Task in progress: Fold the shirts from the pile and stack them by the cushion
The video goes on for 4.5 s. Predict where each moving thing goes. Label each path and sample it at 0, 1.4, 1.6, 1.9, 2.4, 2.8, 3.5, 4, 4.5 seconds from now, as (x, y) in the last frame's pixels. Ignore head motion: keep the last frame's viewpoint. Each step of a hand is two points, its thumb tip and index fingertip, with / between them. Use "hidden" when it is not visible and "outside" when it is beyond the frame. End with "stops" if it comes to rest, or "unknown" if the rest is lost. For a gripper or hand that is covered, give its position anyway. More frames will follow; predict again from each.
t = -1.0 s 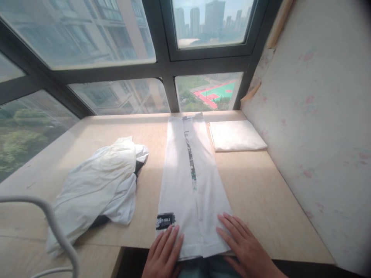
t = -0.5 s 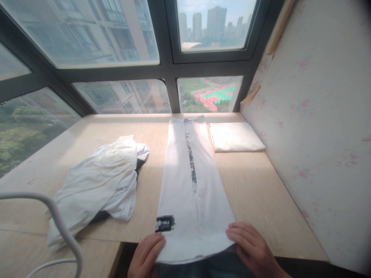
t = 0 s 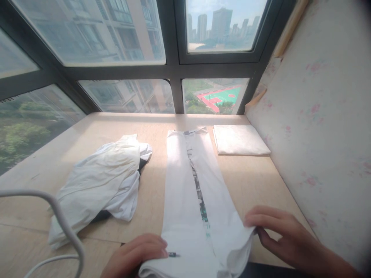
white T-shirt with black print: (196, 201) (194, 200) (195, 199) (195, 203) (199, 202) (193, 169) (194, 182) (198, 198) (197, 201)
right hand: (258, 224)/(245, 226) (204, 197)/(198, 183) (221, 221)/(212, 205) (236, 255)/(224, 238) (251, 208)/(248, 194) (215, 150)/(214, 142) (201, 172)/(201, 162) (212, 163)/(208, 163) (206, 161)/(205, 161)

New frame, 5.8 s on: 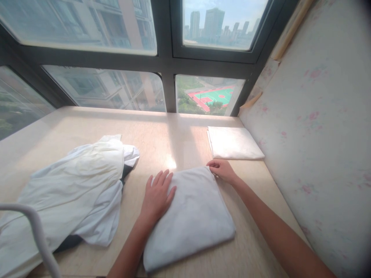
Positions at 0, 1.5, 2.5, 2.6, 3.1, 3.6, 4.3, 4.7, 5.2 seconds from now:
left hand: (173, 187)/(173, 174) (159, 259)/(149, 231) outside/(139, 269) outside/(143, 270) (152, 273)/(148, 264) (157, 270)/(153, 261) (137, 267)/(136, 261) (179, 220)/(179, 200) (151, 221)/(143, 206)
right hand: (210, 169)/(207, 168) (201, 188)/(197, 177) (201, 187)/(197, 178) (201, 187)/(197, 178) (201, 187)/(197, 177) (201, 187)/(197, 177) (216, 187)/(213, 176) (196, 211)/(195, 193) (218, 198)/(221, 183)

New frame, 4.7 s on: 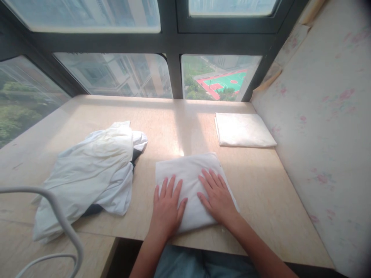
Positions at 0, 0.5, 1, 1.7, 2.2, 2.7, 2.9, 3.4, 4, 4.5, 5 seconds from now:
white T-shirt with black print: (193, 193) (191, 194) (190, 197) (243, 121) (244, 128) stops
cream Stay Active T-shirt: (86, 170) (86, 170) (86, 170) (86, 170) (86, 170) (77, 173) (92, 173) (146, 171) (196, 175) (192, 176) (202, 176)
left hand: (183, 199)/(183, 182) (158, 198)/(151, 186) (167, 195)/(163, 190) unknown
right hand: (200, 192)/(199, 177) (221, 182)/(225, 169) (222, 181)/(218, 174) (276, 117)/(273, 118) (250, 163)/(247, 154) (245, 168)/(241, 160) (241, 168)/(238, 164) (241, 173)/(238, 169) (246, 176)/(243, 171) (214, 165)/(207, 162) (246, 170)/(240, 164)

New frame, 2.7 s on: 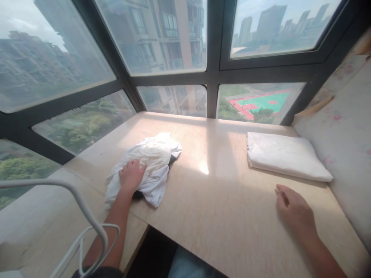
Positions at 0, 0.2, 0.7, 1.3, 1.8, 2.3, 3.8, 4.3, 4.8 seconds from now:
cream Stay Active T-shirt: (139, 162) (149, 163) (188, 168) (222, 188) (219, 188) (229, 189) (220, 196) (234, 207) (243, 202)
right hand: (281, 196)/(277, 187) (277, 196)/(273, 190) (276, 201)/(272, 196) (281, 204)/(278, 198) (243, 182)/(236, 178) (279, 193)/(273, 186) (212, 266)/(214, 269) outside (282, 201)/(294, 213)

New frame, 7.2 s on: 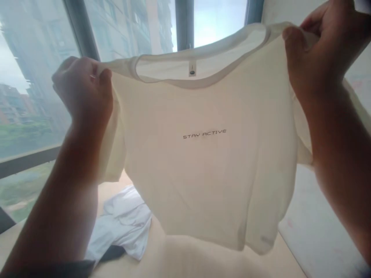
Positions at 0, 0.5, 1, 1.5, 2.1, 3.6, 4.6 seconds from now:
cream Stay Active T-shirt: (206, 154) (198, 201) (192, 216) (188, 219) (187, 217) (193, 226) (190, 210)
white and dark bundle of shirts: (123, 225) (123, 225) (123, 225) (120, 213) (118, 205) stops
right hand: (289, 38)/(303, 29) (219, 138)/(223, 138) (199, 179)/(198, 173) (194, 217)/(193, 206) (194, 212)/(193, 203) (247, 270)/(242, 266) (238, 228)/(237, 229)

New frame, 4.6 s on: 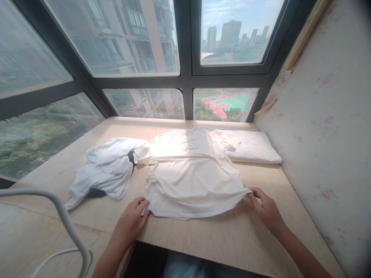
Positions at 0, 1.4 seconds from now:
cream Stay Active T-shirt: (191, 174) (192, 183)
left hand: (145, 210)/(149, 204) (150, 224)/(153, 227)
right hand: (249, 194)/(245, 193) (263, 210)/(258, 202)

